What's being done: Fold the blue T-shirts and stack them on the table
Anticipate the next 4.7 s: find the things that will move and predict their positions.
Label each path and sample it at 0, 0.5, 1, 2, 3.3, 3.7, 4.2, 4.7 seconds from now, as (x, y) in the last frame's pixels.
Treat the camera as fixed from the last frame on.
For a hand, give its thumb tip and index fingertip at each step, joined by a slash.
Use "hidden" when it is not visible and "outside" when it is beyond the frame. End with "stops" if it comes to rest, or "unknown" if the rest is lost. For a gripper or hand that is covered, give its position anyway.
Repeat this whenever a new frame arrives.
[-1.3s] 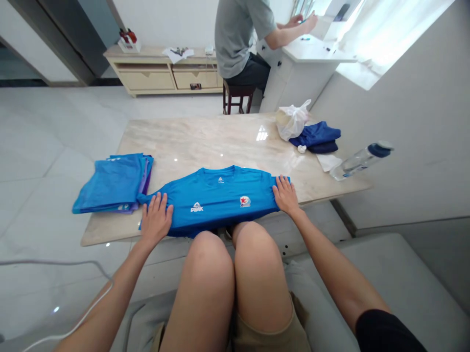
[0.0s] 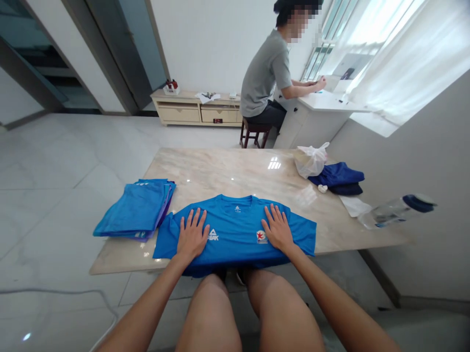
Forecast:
blue T-shirt with white logos: (235, 236) (238, 225) (238, 222) (238, 223) stops
left hand: (207, 226)/(206, 211) (210, 205)/(209, 193) (211, 198)/(210, 187) (212, 233)/(212, 217) (214, 243)/(215, 225) stops
right hand: (263, 220)/(264, 207) (261, 201)/(263, 191) (260, 195)/(261, 184) (268, 233)/(270, 218) (301, 199)/(305, 202) (286, 192)/(286, 192) (279, 194)/(274, 193) (263, 198)/(262, 195)

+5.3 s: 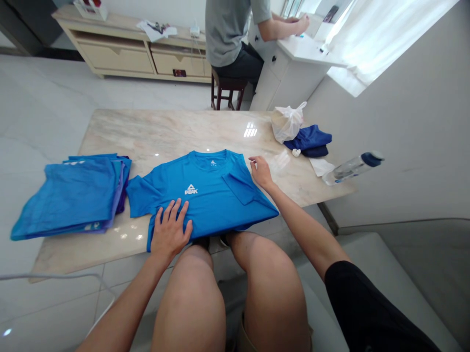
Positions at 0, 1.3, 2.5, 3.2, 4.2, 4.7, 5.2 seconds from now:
blue T-shirt with white logos: (211, 196) (218, 188) (218, 192) (216, 192) (217, 191) (224, 191) (225, 192)
left hand: (190, 220)/(189, 201) (198, 180)/(200, 166) (192, 209)/(196, 197) (191, 208)/(196, 197) (190, 208)/(195, 197) stops
right hand: (251, 160)/(246, 158) (236, 162)/(242, 152) (235, 168)/(236, 170) (235, 174)/(235, 170) (232, 174)/(235, 166) (279, 147)/(276, 152) (284, 155)/(284, 153)

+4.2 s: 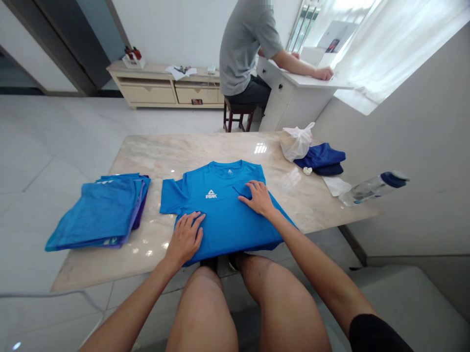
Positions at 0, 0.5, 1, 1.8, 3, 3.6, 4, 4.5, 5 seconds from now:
left hand: (201, 227)/(206, 216) (198, 228)/(205, 216) (198, 228)/(205, 216) (198, 228)/(205, 215) (182, 187)/(175, 178) (181, 186)/(170, 180) (201, 205)/(193, 191) (198, 219)/(195, 204) (197, 219)/(195, 204)
right hand: (242, 193)/(245, 185) (289, 166)/(287, 170) (296, 173)/(295, 171) (299, 201)/(292, 202) (278, 178)/(281, 170) (283, 186)/(280, 175) (286, 186)/(287, 178) (289, 180)/(290, 181) unknown

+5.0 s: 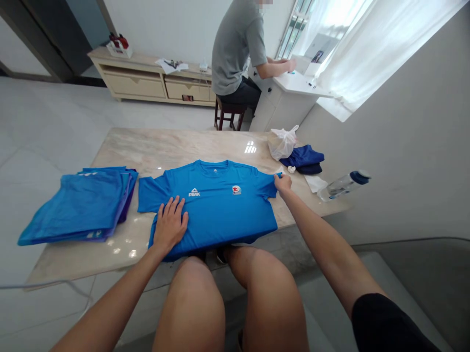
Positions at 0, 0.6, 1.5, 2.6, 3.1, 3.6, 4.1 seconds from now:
left hand: (186, 213)/(185, 199) (186, 212)/(185, 199) (184, 211)/(185, 199) (184, 183)/(183, 177) (198, 198)/(195, 192) (204, 187)/(203, 189) (184, 175)/(188, 172)

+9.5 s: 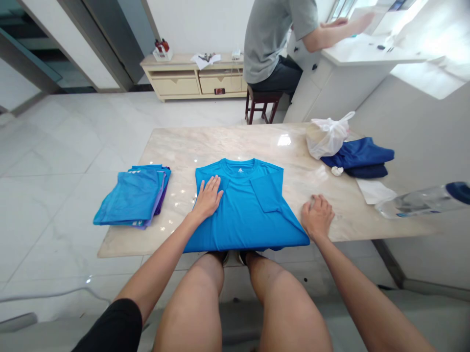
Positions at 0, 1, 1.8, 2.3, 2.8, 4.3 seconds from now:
blue T-shirt with white logos: (242, 204) (237, 209) (237, 209) (234, 217) (234, 222) (224, 187)
left hand: (222, 193)/(222, 180) (212, 187)/(213, 178) (210, 207)/(210, 193) (204, 198)/(201, 183) (205, 201)/(200, 197) (175, 195)/(180, 197)
right hand: (308, 202)/(312, 195) (269, 192)/(265, 181) (259, 210)/(260, 195) (268, 198)/(266, 178) (267, 201)/(265, 193) (277, 198)/(273, 197)

